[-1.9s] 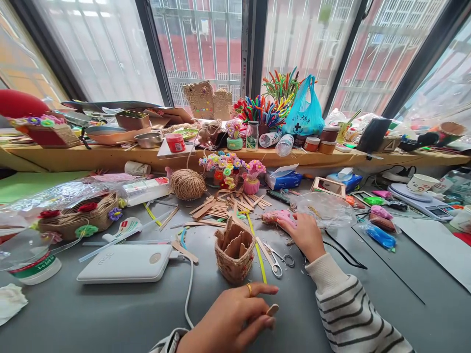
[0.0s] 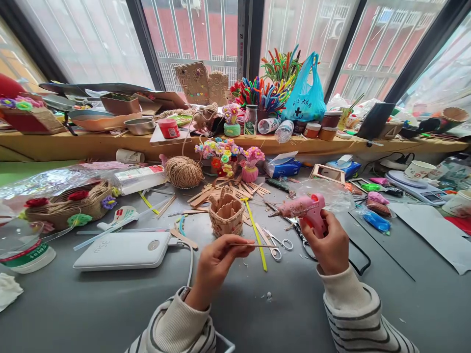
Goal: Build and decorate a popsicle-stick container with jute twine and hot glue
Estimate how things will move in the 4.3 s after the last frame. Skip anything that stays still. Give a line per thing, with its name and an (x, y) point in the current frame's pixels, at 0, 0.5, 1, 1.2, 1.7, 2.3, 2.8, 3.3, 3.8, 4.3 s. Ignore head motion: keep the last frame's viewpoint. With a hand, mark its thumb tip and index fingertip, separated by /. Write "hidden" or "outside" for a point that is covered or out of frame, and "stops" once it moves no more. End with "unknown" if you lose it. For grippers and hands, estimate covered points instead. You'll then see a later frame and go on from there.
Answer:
wooden popsicle stick: (252, 245) (253, 249) (249, 248) (248, 249) (246, 252) stops
pink hot glue gun: (305, 209) (300, 216) (292, 224) stops
right hand: (301, 220)/(312, 215) (296, 226)/(309, 218) (289, 232)/(301, 231) (289, 233)/(299, 236) (292, 234)/(301, 242) (295, 234)/(304, 248) (294, 234)/(303, 245) (297, 233)/(304, 245) stops

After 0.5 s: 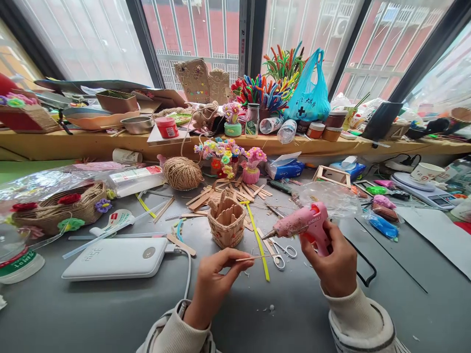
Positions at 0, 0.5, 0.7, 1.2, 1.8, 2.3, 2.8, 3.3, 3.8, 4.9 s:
wooden popsicle stick: (255, 258) (251, 257) (250, 259) stops
pink hot glue gun: (305, 224) (298, 232) (295, 235) (293, 234) (294, 235) (294, 234) (296, 234) (296, 234) stops
right hand: (301, 234)/(315, 224) (294, 240)/(307, 240) (293, 242)/(305, 244) (297, 242)/(306, 251) (300, 243)/(310, 258) (299, 242)/(309, 255) (302, 241)/(310, 255) (304, 241)/(311, 252) (305, 241)/(312, 253) (307, 240)/(316, 254)

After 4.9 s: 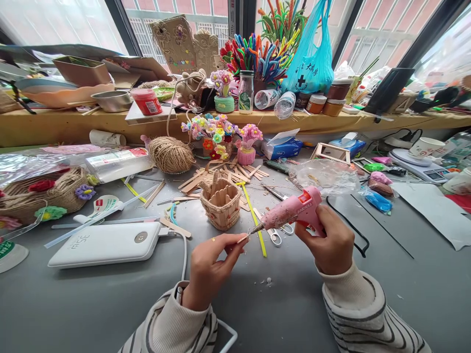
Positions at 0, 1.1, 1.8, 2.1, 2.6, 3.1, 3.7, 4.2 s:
wooden popsicle stick: (242, 239) (242, 237) (243, 236) (244, 236) (244, 234) (245, 233) (246, 231) (247, 229)
pink hot glue gun: (296, 210) (297, 208) (298, 207) (299, 206) (300, 205) stops
right hand: (304, 217)/(313, 230) (306, 216)/(311, 226) (306, 215)/(309, 221) (307, 214)/(310, 219) stops

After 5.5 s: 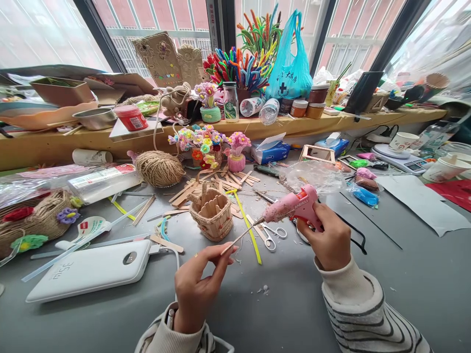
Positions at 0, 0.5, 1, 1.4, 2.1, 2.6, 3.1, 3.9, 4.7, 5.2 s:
wooden popsicle stick: (239, 238) (239, 239) (238, 238) (238, 239) (237, 239) (234, 241) (230, 244) outside outside (259, 242)
pink hot glue gun: (295, 206) (295, 206) (295, 205) (296, 205) (297, 204) (294, 204) (287, 201) (288, 209) stops
left hand: (228, 251)/(231, 248) (227, 251)/(231, 250) (227, 252)/(230, 249) (226, 252)/(229, 249) (225, 253)/(229, 250) (223, 256)/(228, 251) (211, 257)/(213, 261) (240, 342)/(247, 329) (244, 311)/(248, 304) (232, 241)/(231, 222)
right hand: (306, 215)/(304, 210) (306, 215)/(303, 209) (306, 214)/(304, 207) (307, 213)/(305, 207) (306, 212)/(305, 208) (305, 213)/(303, 209) (284, 208)/(293, 206) (264, 321)/(250, 333) outside (269, 231)/(269, 245)

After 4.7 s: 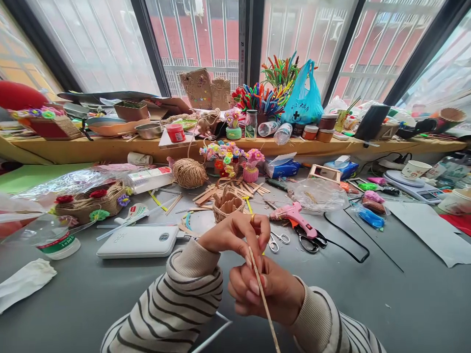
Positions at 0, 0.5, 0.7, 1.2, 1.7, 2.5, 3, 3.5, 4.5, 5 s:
wooden popsicle stick: (264, 299) (266, 229) (264, 221) (256, 226) (255, 232) (294, 200) (289, 198) (271, 210) (240, 210) (231, 222)
jute-wrapped popsicle-stick container: (228, 207) (228, 207) (228, 207) (228, 207) (228, 207) (230, 209) (234, 222) (233, 235) (239, 240) (237, 241)
left hand: (254, 256)/(256, 265) (246, 230)/(246, 217) (258, 241)/(255, 233) (256, 230)/(255, 228) (253, 234)/(253, 238) (238, 219)/(229, 208) (234, 225)/(232, 226) (231, 239)/(228, 236) (230, 258)/(230, 261) (209, 269)/(216, 263)
right hand: (261, 286)/(259, 300) (274, 221)/(273, 234) (273, 218)/(271, 224) (264, 224)/(262, 234) (283, 229)/(284, 227) (319, 199)/(323, 201) (310, 195)/(313, 196) (290, 204)/(291, 204) (248, 199)/(257, 202) (240, 209)/(248, 213)

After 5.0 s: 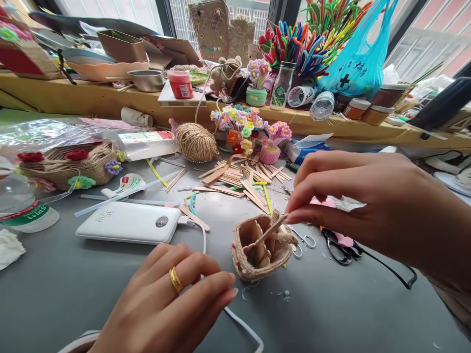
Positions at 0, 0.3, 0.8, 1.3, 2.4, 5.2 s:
wooden popsicle stick: (266, 233) (266, 233) (265, 235) (261, 237) (253, 240) (250, 247)
left hand: (221, 288)/(233, 283) (220, 288)/(231, 283) (224, 284)/(235, 276) (221, 278)/(231, 276) (238, 287)/(253, 269) (240, 295)/(253, 277)
right hand: (286, 214)/(295, 221) (286, 214)/(301, 223) (284, 216)/(295, 225) (281, 210)/(289, 223) (268, 221)/(280, 240) (261, 236)/(273, 258)

